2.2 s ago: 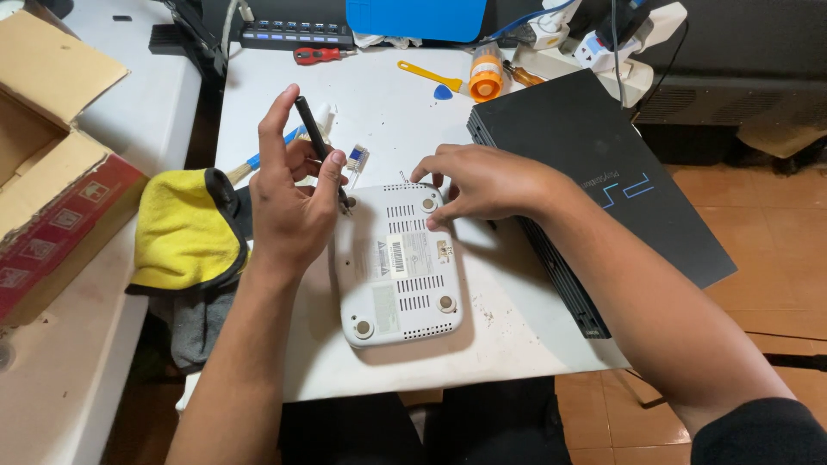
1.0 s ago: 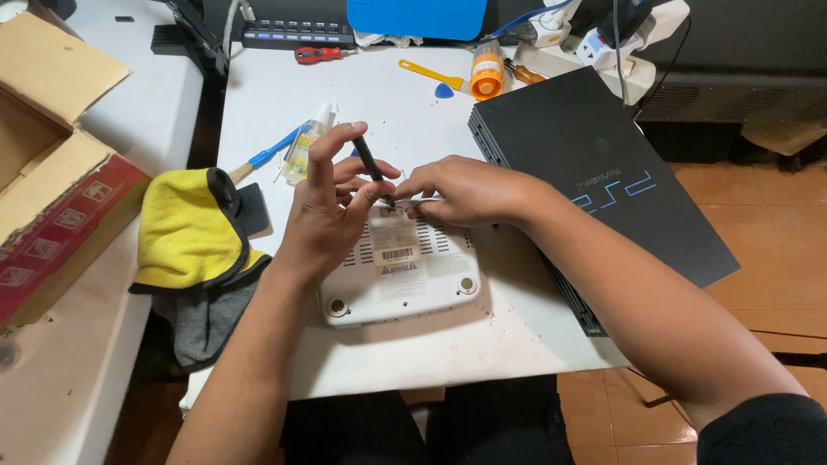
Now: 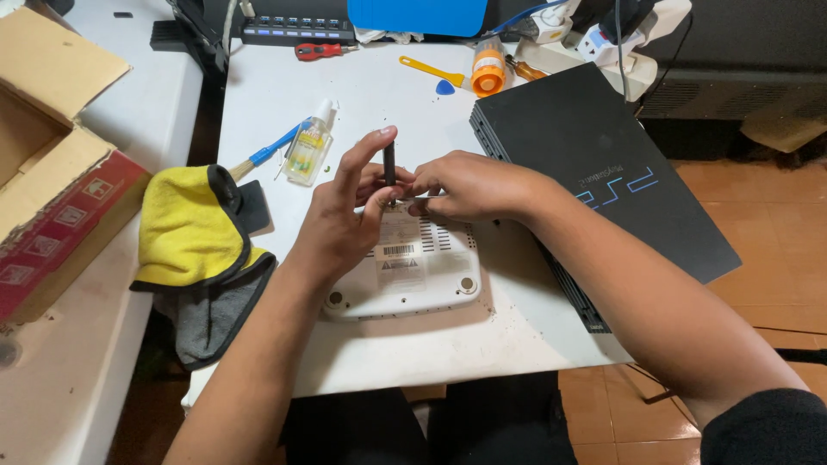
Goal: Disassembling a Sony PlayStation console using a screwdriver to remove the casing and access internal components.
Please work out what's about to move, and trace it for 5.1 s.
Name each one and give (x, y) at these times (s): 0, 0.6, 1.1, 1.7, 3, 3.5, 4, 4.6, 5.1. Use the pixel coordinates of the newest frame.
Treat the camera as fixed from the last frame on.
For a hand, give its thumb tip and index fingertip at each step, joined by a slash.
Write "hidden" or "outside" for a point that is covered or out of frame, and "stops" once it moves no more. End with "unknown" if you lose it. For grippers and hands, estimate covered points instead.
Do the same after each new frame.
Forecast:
black precision screwdriver: (389, 168) (397, 176) (397, 176) (391, 173) (386, 172) (392, 169) (382, 173) (380, 167) (328, 162)
left hand: (391, 188)/(385, 126) (408, 192)/(392, 140) (404, 188)/(392, 143) (404, 182)/(385, 143) (391, 180)/(387, 138) (395, 180)/(388, 134) (395, 181)/(376, 135) (391, 180)/(377, 121) (350, 160)/(269, 104)
right hand: (426, 204)/(414, 213) (424, 203)/(417, 211) (421, 206)/(417, 208) (415, 216)/(415, 209) (409, 215)/(410, 207) (403, 213)/(411, 202) (399, 211)/(406, 207) (387, 215)/(398, 202) (396, 212)/(396, 203)

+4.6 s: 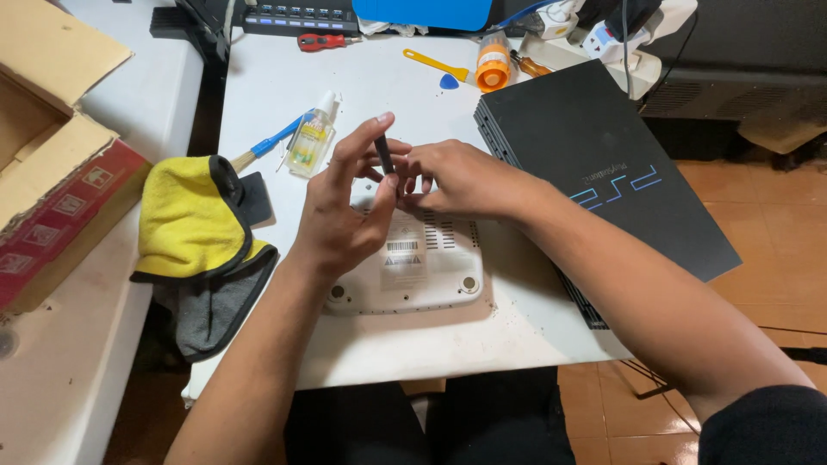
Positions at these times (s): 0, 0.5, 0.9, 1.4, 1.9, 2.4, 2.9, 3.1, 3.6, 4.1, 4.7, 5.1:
black precision screwdriver: (386, 161) (333, 155) (290, 221) (300, 211) (315, 215) (302, 225) (321, 229) (323, 227) (323, 226) (331, 220) (325, 223) (348, 219)
white PlayStation console: (402, 249) (403, 253) (403, 253) (403, 253) (436, 268) (436, 280) (428, 291) stops
small silver screw: hidden (394, 204) (423, 177) (417, 172) stops
left hand: (396, 175)/(385, 114) (355, 154)/(274, 94) (306, 217)/(245, 183) (318, 215)/(289, 190) (333, 227)/(312, 202) (307, 225)/(309, 210) (324, 234)/(320, 200) (328, 234)/(321, 194) (331, 233)/(323, 195) (339, 230)/(327, 194) (344, 233)/(319, 206) (358, 234)/(353, 200)
right hand: (391, 210)/(402, 197) (400, 207)/(400, 198) (429, 173)/(428, 173) (430, 167)/(420, 171) (425, 227)/(410, 205) (423, 242)/(417, 223) (418, 255)/(410, 235) (420, 253)/(410, 232) stops

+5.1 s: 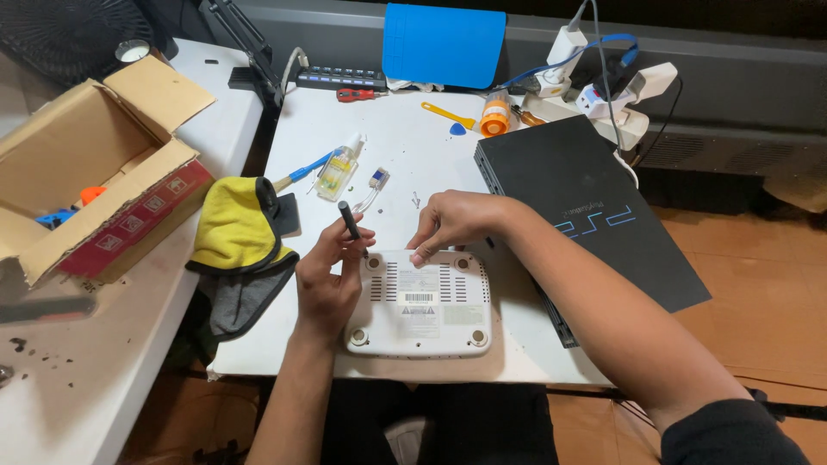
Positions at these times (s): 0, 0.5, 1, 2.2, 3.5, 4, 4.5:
black precision screwdriver: (353, 229) (352, 227) (342, 233) (329, 232) (354, 231) (341, 235) (356, 236)
left hand: (360, 241)/(358, 214) (365, 245)/(330, 205) (362, 245)/(307, 206) (345, 245)/(291, 205) (363, 242)/(332, 205) (360, 246)/(355, 227) (367, 242)/(366, 240)
right hand: (417, 266)/(411, 252) (414, 266)/(409, 251) (415, 269)/(410, 254) (429, 277)/(410, 252) (424, 275)/(404, 251) (425, 273)/(408, 249) (338, 230)/(335, 210)

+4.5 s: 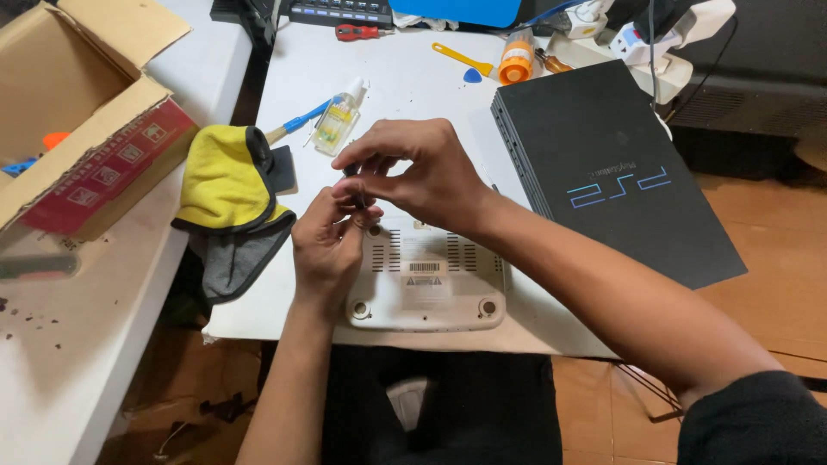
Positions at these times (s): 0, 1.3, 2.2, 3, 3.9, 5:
black precision screwdriver: (358, 194) (355, 205) (374, 233) (342, 176) (329, 184) (335, 176)
white PlayStation console: (424, 273) (407, 258) (410, 210) (421, 220) (427, 246) (425, 249)
left hand: (371, 202)/(370, 199) (379, 225)/(369, 209) (401, 255)/(397, 238) (352, 189)/(349, 154) (347, 195)/(289, 144) (345, 187)/(304, 145)
right hand: (338, 187)/(333, 163) (339, 202)/(324, 191) (398, 183)/(351, 168) (415, 230)/(423, 165) (465, 155)/(448, 150) (427, 235)/(428, 203)

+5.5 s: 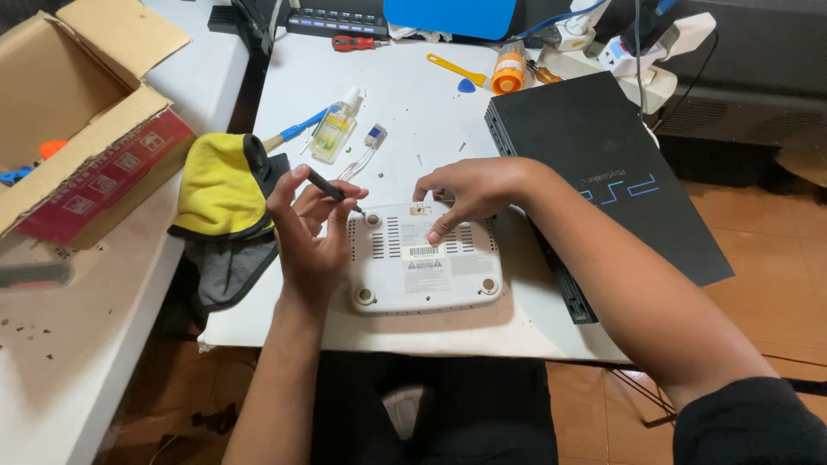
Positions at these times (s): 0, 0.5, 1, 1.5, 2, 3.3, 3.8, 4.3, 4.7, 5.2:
left hand: (355, 200)/(302, 167) (350, 198)/(303, 157) (355, 201)/(302, 156) (356, 201)/(304, 157) (355, 198)/(272, 153) (336, 205)/(346, 181) (337, 207)/(346, 183) (342, 208)/(356, 187) (339, 207)/(349, 185) (340, 205)/(343, 187)
right hand: (428, 242)/(424, 209) (427, 243)/(422, 208) (425, 244)/(421, 209) (425, 243)/(419, 209) (427, 241)/(420, 207) (362, 221)/(367, 210) (358, 215)/(363, 210) (362, 216)/(355, 215) (357, 220)/(350, 219) (379, 180)/(370, 167)

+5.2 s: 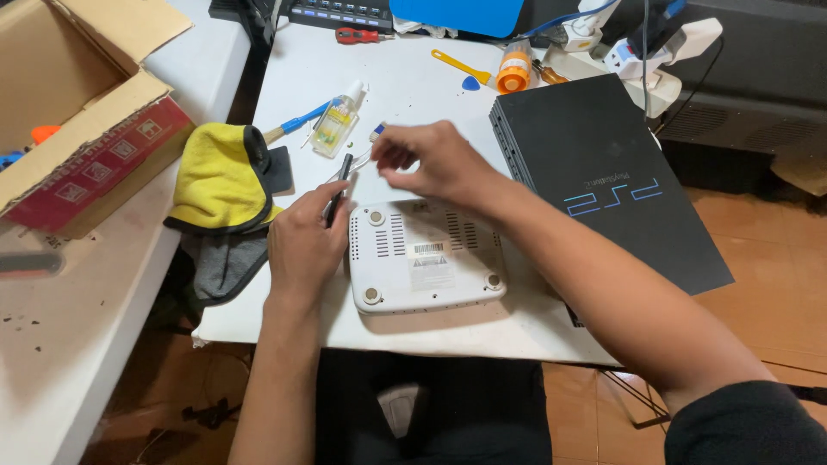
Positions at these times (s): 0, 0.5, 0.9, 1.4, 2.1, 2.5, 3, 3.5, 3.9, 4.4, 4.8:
black precision screwdriver: (339, 187) (335, 185) (334, 192) (324, 233) stops
white PlayStation console: (428, 253) (428, 253) (425, 256) (412, 275) (405, 286) (408, 287) (413, 273) (416, 267) (429, 260) (494, 207) (479, 195)
small silver screw: (376, 161) (432, 155) (425, 161) (425, 161) (425, 161) (425, 161) (425, 161) (425, 161) (425, 161) hidden hidden
left hand: (342, 201)/(346, 182) (343, 203)/(347, 192) (335, 212)/(339, 205) (338, 261)/(340, 238) (354, 265)/(350, 230) (364, 280)/(356, 239) (400, 350)/(371, 244) (397, 341)/(365, 255) (389, 324)/(343, 245) (464, 210)/(491, 163) (460, 218)/(460, 162)
right hand: (383, 176)/(375, 162) (439, 150)/(429, 146) (421, 323)/(383, 199) (414, 354)/(375, 224) (429, 380)/(451, 234) (437, 368)/(446, 257) (449, 343)/(461, 250) (450, 336)/(477, 254) (480, 321)/(493, 272) (526, 293)/(523, 236) (507, 273)/(516, 234)

